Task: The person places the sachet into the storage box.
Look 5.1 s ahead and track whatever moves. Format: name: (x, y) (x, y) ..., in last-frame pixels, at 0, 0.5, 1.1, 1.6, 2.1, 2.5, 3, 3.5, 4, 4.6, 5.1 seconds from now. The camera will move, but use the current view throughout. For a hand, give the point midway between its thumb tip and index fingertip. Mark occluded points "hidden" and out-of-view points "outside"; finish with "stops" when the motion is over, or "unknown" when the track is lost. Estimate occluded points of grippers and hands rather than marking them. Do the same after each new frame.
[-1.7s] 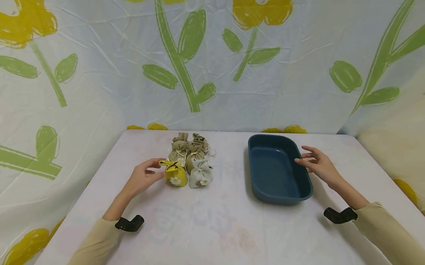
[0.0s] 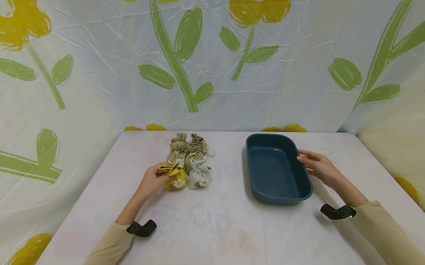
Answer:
yellow sachet: (176, 177) (176, 179) (176, 182) (177, 175) (189, 168) (204, 166) (228, 161) (252, 158) (272, 150) (281, 145) (282, 144)
left hand: (181, 170) (180, 171) (177, 172) (176, 166) (190, 157) (205, 155) (231, 149) (257, 146) (281, 138) (293, 136) (295, 136)

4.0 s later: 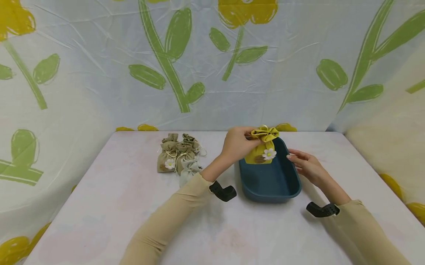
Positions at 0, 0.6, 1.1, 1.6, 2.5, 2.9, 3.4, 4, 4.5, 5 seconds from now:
yellow sachet: (262, 149) (271, 144) (272, 143) (273, 143) (270, 148) stops
left hand: (270, 136) (282, 135) (284, 135) (285, 136) (281, 138) (280, 139) (276, 136) (265, 133) (249, 127) (223, 131)

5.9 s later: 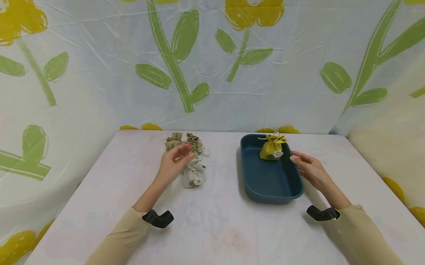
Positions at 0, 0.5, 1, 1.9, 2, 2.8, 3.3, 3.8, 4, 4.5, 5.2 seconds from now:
white sachet: (195, 174) (195, 174) (197, 176) (200, 176) (202, 176) (228, 159) (238, 148) (249, 139) (251, 138) (254, 141) (252, 148)
left hand: (199, 151) (202, 163) (202, 167) (207, 174) (208, 174) (231, 159) (244, 146) (255, 134) (257, 133) (261, 135) (260, 138)

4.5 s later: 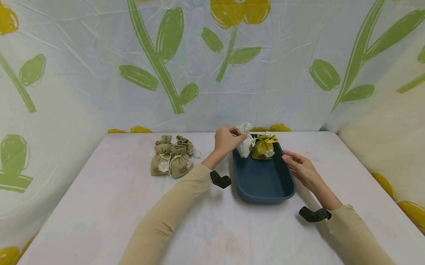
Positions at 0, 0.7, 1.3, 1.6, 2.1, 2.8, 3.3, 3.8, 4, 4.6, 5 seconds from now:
left hand: (252, 136) (251, 138) (250, 139) (250, 141) (235, 144) (208, 147) (184, 146) (181, 149) (181, 150) (186, 152) (190, 156)

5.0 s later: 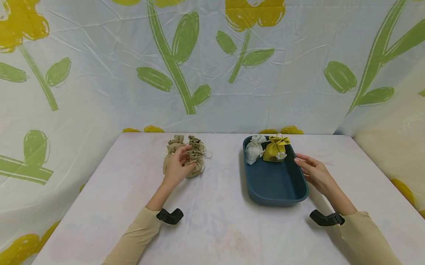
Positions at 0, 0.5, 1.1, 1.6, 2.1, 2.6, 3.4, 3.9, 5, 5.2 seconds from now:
tan burlap sachet: (195, 164) (196, 166) (199, 167) (205, 167) (216, 161) (232, 153) (261, 148) (273, 152) (280, 162) (279, 164)
left hand: (201, 156) (202, 158) (205, 160) (211, 159) (223, 153) (239, 145) (270, 137) (284, 144) (292, 153) (292, 156)

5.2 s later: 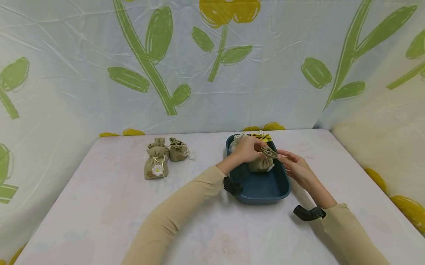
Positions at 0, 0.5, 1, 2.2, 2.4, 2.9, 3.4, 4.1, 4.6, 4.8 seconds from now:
left hand: (274, 152) (273, 152) (263, 145) (193, 147) (181, 148) (161, 152) (156, 156) (160, 158) (165, 160) (166, 160)

